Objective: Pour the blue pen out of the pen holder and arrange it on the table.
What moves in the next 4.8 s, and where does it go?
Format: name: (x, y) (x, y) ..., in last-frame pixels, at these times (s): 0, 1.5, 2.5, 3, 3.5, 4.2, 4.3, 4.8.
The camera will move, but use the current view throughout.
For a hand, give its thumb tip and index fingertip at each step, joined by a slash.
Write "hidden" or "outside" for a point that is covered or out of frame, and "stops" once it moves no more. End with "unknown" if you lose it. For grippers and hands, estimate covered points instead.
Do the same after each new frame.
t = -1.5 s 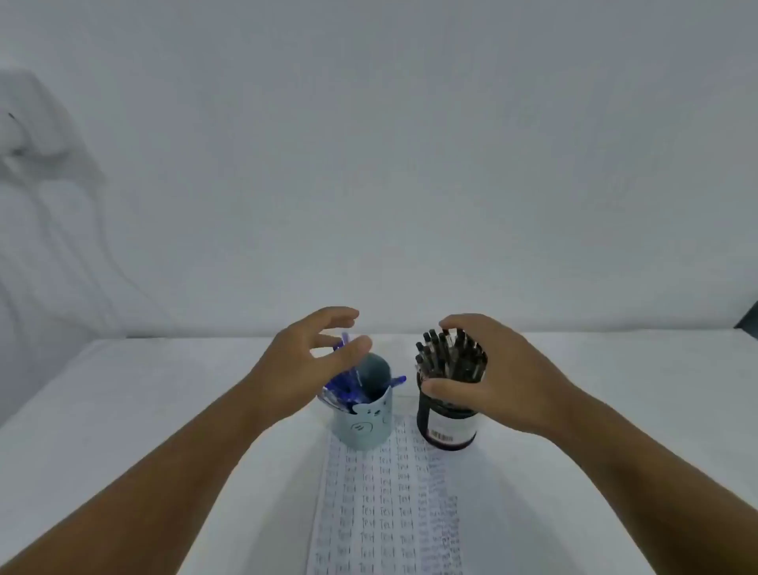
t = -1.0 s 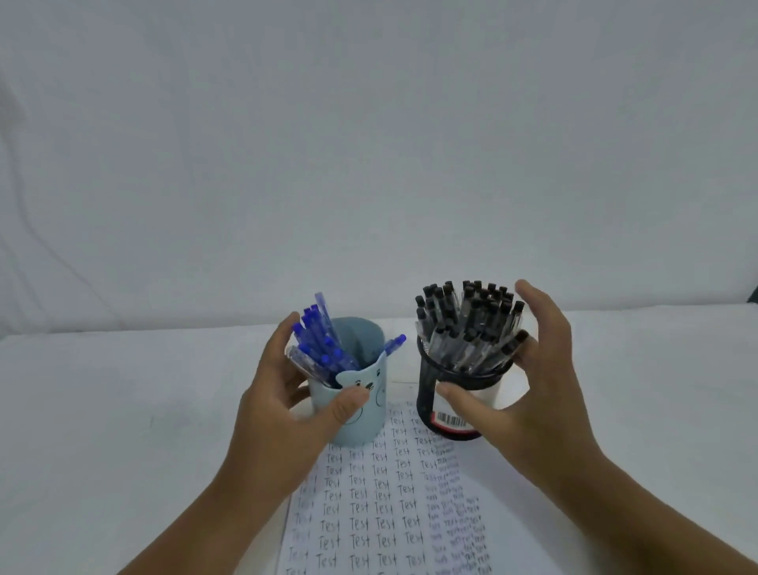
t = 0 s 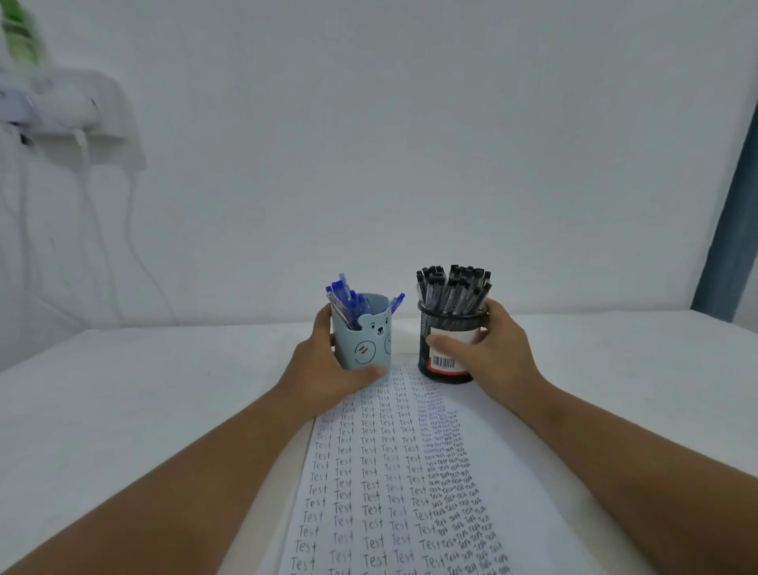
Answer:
light blue bear pen holder: (362, 336) (239, 343) (146, 380) (110, 376) (117, 368) (124, 367) (124, 366) (138, 366)
bunch of blue pens: (349, 303) (281, 327) (220, 403) (208, 400) (193, 414) (186, 416) (190, 414) (185, 419)
left hand: (385, 368)/(348, 306) (256, 387)/(242, 303) (130, 414)/(151, 348) (97, 403)/(101, 338) (103, 409)/(107, 337) (122, 409)/(110, 338) (124, 409)/(115, 338) (139, 412)/(127, 339)
right hand: (432, 342)/(460, 305) (241, 339)/(293, 272) (232, 410)/(246, 361) (235, 413)/(239, 373) (244, 430)/(220, 394) (224, 434)/(227, 396) (213, 438)/(229, 398) (213, 436)/(223, 407)

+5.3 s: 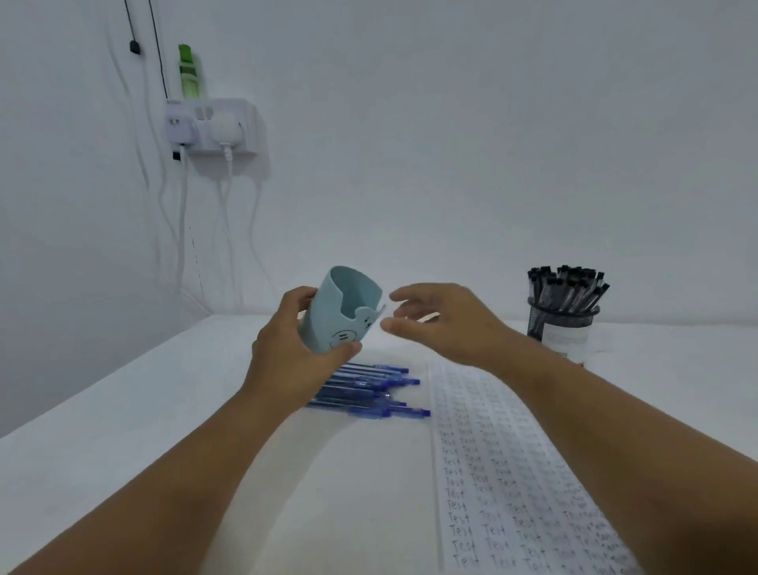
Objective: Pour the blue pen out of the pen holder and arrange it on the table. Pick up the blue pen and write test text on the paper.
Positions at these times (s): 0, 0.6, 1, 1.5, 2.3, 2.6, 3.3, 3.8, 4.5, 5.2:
light blue bear pen holder: (341, 312) (485, 322) (496, 324) stops
blue ballpoint pen: hidden hidden hidden hidden hidden hidden (381, 410) (445, 368) (617, 354) (618, 342)
left hand: (361, 344)/(321, 294) (503, 336)/(466, 308) (511, 342)/(473, 307) (500, 367)/(473, 338) (492, 390)/(476, 374) (454, 374)/(452, 373) (367, 417)/(372, 393) (365, 410)/(369, 389) (509, 395)/(511, 386) (534, 433)/(525, 401)
right hand: (381, 321)/(387, 297) (572, 345)/(598, 333) (559, 349)/(585, 315) (560, 359)/(589, 350) (545, 387)/(561, 393) (540, 377)/(546, 373) (405, 411)/(408, 412) (469, 321)/(460, 330) (649, 293)/(646, 316) (575, 338)/(577, 343)

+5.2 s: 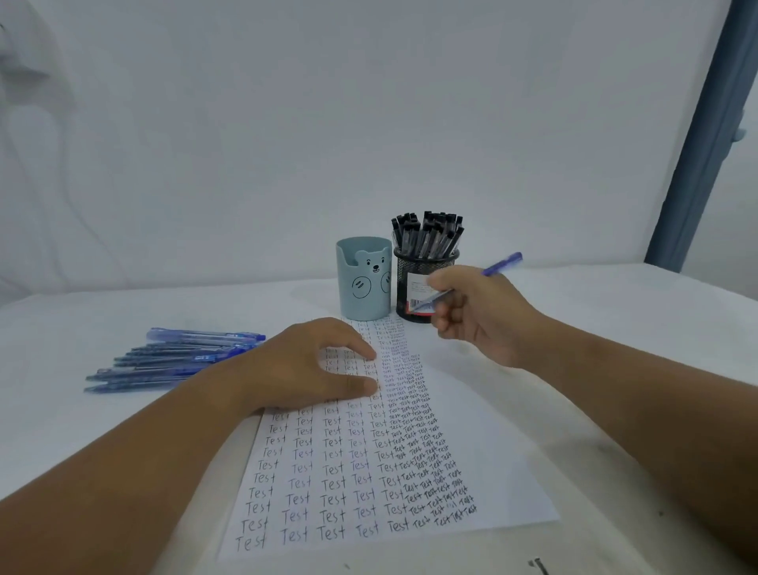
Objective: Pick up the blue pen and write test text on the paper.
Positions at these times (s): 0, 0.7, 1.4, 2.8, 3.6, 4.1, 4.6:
blue ballpoint pen: (467, 283) (450, 304) (448, 306) (451, 306) (452, 305) (463, 296) (441, 264)
right hand: (429, 284)/(431, 288) (417, 336)/(429, 343) (414, 338)/(425, 346) (417, 336)/(430, 342) (418, 334)/(430, 343) (425, 297)/(429, 327) (428, 266)/(421, 278)

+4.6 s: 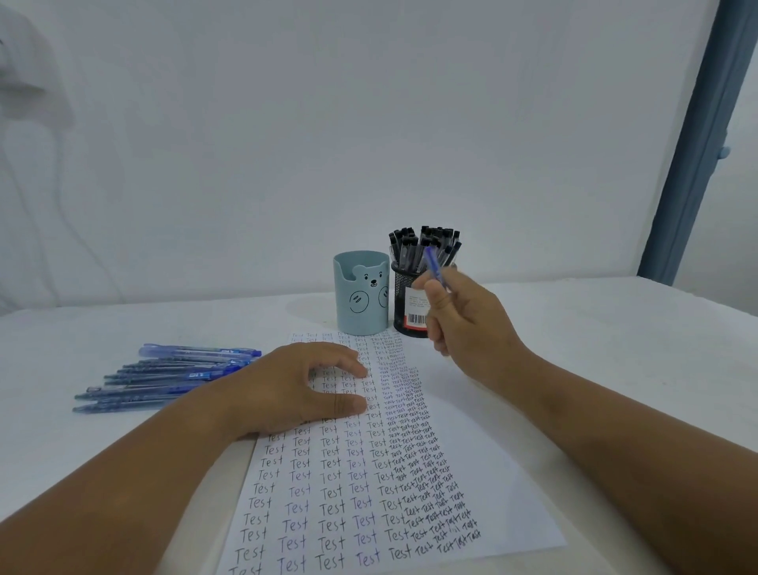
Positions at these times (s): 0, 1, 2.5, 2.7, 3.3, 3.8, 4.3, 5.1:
blue ballpoint pen: (441, 280) (482, 334) (517, 336) stops
blue ballpoint pen: hidden hidden (215, 390) (230, 372) (442, 318) (447, 318) (419, 313) (450, 313)
left hand: (366, 406)/(371, 373) (366, 405)/(372, 374) (193, 404)/(203, 378) (195, 402)/(207, 375) (314, 383)/(315, 359) (350, 394)/(336, 382) (335, 394)/(334, 378) (337, 394)/(337, 373)
right hand: (427, 281)/(420, 293) (480, 339)/(469, 338) (241, 386)/(245, 386) (260, 364)/(266, 370) (457, 270)/(450, 280) (471, 273)/(470, 281) (451, 258)/(407, 307) (417, 347)/(421, 351)

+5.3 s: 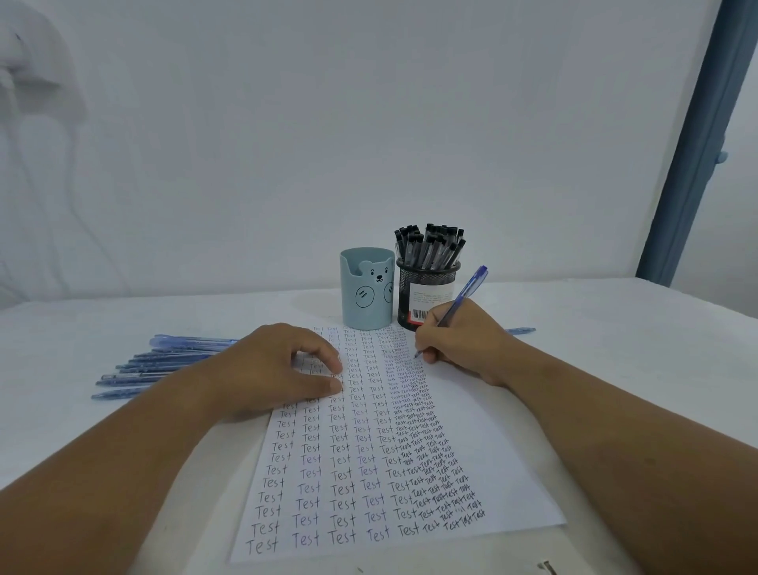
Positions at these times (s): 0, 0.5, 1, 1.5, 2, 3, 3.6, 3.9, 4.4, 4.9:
blue ballpoint pen: (452, 311) (453, 310) (453, 310) (453, 310) (454, 310) (456, 308) (444, 274) (421, 297) (415, 307) (483, 346)
left hand: (344, 384)/(344, 365) (345, 384)/(345, 364) (345, 384)/(344, 366) (343, 385)/(344, 365) (345, 384)/(344, 365) (343, 384)/(343, 365) (344, 384)/(345, 364) (344, 385)/(345, 365) (344, 383)/(346, 363) (359, 376)/(359, 361)
right hand: (418, 342)/(425, 348) (417, 343)/(426, 350) (417, 340)/(426, 348) (417, 342)/(426, 348) (418, 340)/(431, 347) (422, 338)/(432, 344) (426, 275)/(433, 287) (411, 297)/(403, 294) (412, 305)/(399, 307) (484, 339)/(468, 341)

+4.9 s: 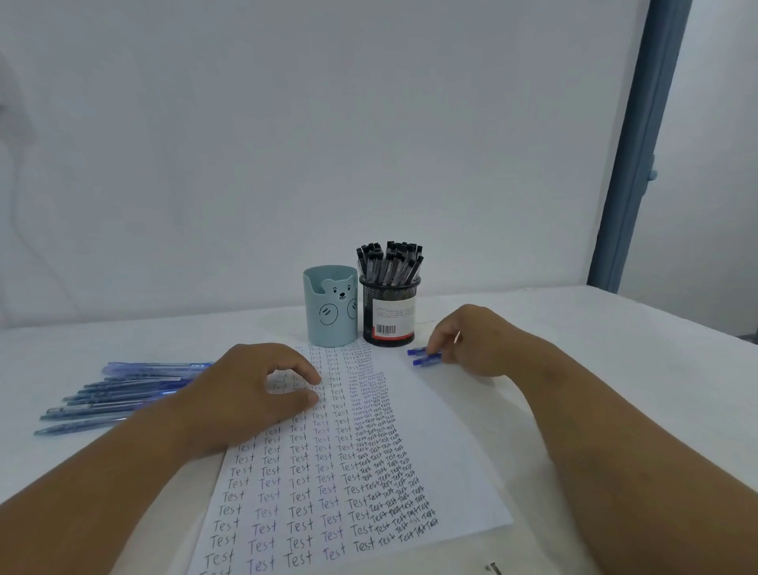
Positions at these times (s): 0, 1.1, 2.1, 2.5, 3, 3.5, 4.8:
blue ballpoint pen: (441, 358) (472, 349) stops
blue ballpoint pen: hidden (112, 420) (236, 309) (288, 310) (327, 314) (410, 315) (406, 321)
left hand: (320, 395)/(321, 379) (148, 429)/(166, 409) (182, 246)/(220, 291) (252, 273)/(264, 294) (272, 288)/(308, 298) (315, 397)/(317, 383) (316, 395)/(319, 383)
right hand: (445, 351)/(430, 353) (262, 418)/(252, 409) (334, 342)/(324, 336) (337, 340)/(333, 330) (358, 350)/(359, 353) (382, 348)/(386, 357) (377, 351)/(387, 360)

